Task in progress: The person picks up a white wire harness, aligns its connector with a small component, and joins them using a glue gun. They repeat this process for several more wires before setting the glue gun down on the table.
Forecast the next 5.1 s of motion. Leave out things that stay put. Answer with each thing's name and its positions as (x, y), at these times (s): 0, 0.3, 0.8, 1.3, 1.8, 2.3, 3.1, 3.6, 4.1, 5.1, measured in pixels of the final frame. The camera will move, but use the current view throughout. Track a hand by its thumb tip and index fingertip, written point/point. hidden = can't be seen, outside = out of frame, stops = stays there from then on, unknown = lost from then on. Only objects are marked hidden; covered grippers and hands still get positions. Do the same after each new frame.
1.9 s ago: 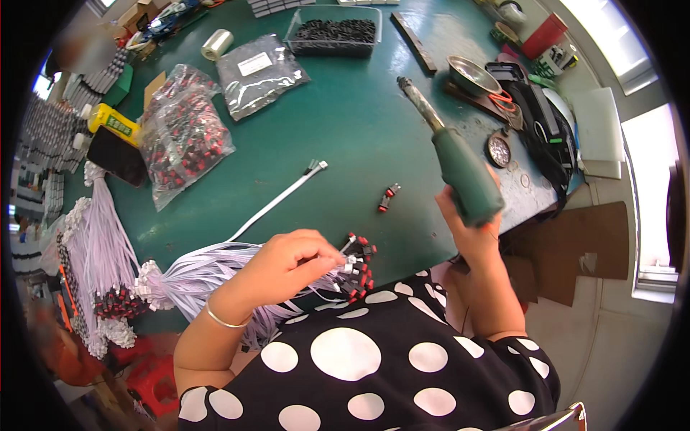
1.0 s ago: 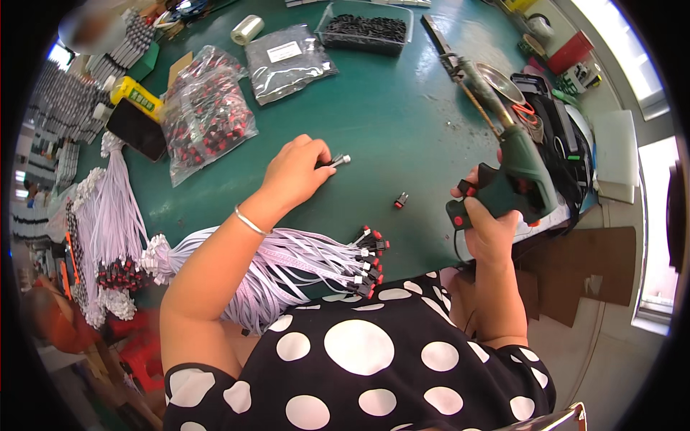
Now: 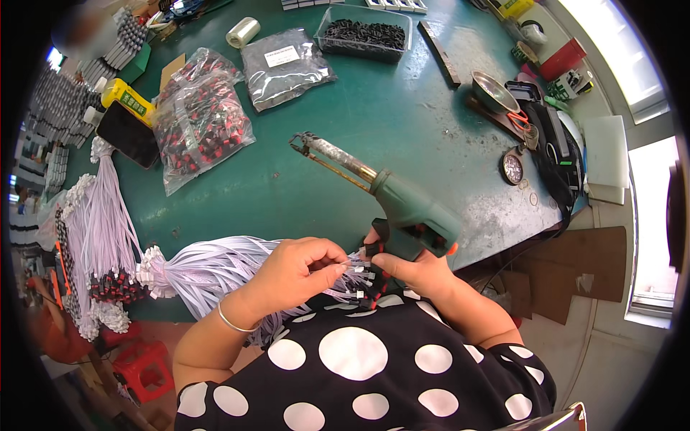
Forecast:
green soldering gun: (399, 199) (391, 203) (386, 196) (380, 193) (377, 192) (375, 192) (451, 294) (445, 292) (418, 199) (393, 182)
white wire harness: (347, 262) (348, 264) (350, 262) (353, 263) (353, 262) (354, 262) (339, 235) (340, 234) (345, 250) (324, 248)
red and black push-button switch: (370, 251) (367, 256) (365, 252) (364, 255) (364, 255) (364, 257) (353, 223) (354, 221) (359, 240) (359, 244)
left hand: (341, 271)/(342, 268) (339, 271)/(336, 272) (347, 269)/(342, 263) (350, 264)/(347, 264) (348, 263)/(344, 263) (348, 261)/(344, 261) (342, 237)/(336, 240) (342, 234)/(338, 239) (343, 249)/(338, 251) (340, 253)/(337, 242)
right hand: (375, 264)/(372, 231) (373, 262)/(368, 238) (371, 248)/(372, 226) (369, 245)/(370, 227) (367, 244)/(370, 226) (367, 244)/(370, 227) (434, 306)/(438, 279) (431, 300)/(433, 280) (386, 255)/(392, 221) (368, 239)/(371, 230)

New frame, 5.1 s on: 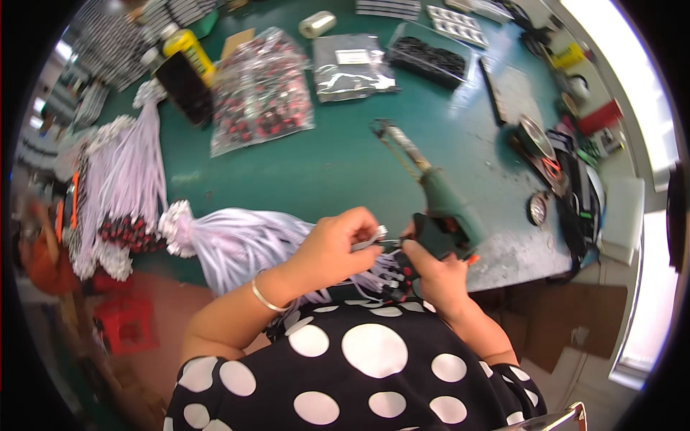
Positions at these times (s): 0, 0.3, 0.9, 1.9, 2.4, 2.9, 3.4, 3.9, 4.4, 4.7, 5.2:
green soldering gun: (442, 196) (447, 202) (445, 201) (447, 202) (445, 205) (451, 208) (472, 319) (466, 314) (546, 296) (604, 257) (558, 224)
white wire harness: (369, 240) (371, 244) (368, 242) (375, 246) (379, 250) (382, 243) (383, 228) (382, 228) (383, 226) (366, 226) (366, 228)
red and black push-button switch: (400, 244) (400, 246) (396, 246) (399, 251) (399, 253) (403, 245) (404, 231) (401, 229) (402, 228) (387, 227) (387, 227)
left hand: (378, 250)/(378, 239) (380, 250)/(384, 241) (375, 249)/(376, 241) (379, 253)/(379, 254) (379, 257)/(379, 259) (383, 251)/(382, 253) (388, 233)/(383, 239) (386, 233)/(380, 238) (384, 235)/(379, 237) (372, 233)/(369, 234) (371, 234)/(368, 236)
right hand: (408, 243)/(413, 235) (400, 251)/(406, 240) (400, 254)/(404, 238) (408, 249)/(413, 231) (405, 255)/(408, 238) (410, 255)/(415, 231) (459, 331)/(451, 304) (442, 322)/(444, 313) (523, 315)/(519, 272) (591, 273)/(582, 248) (564, 230)/(542, 224)

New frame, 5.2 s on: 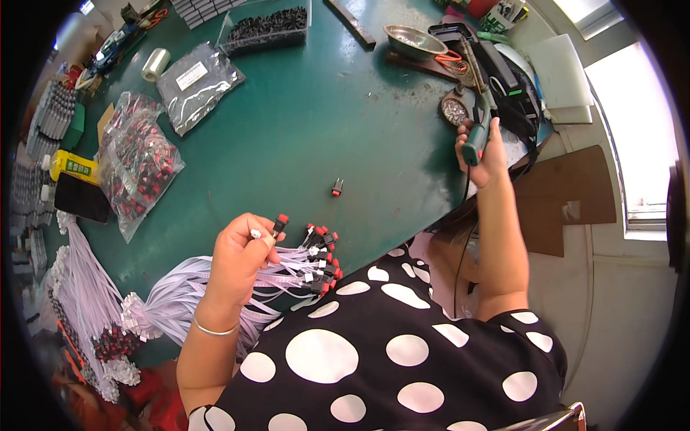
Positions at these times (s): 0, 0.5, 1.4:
green soldering gun: (482, 116) (469, 114) (461, 114)
white wire harness: (260, 236) (265, 233) (282, 254)
red and black push-button switch: (280, 223) (283, 217) (298, 241)
left hand: (269, 238)/(266, 242) (272, 235)/(269, 238) (286, 255)/(285, 255)
right hand: (497, 119)/(469, 123) (452, 141)/(457, 138) (307, 249)/(295, 234)

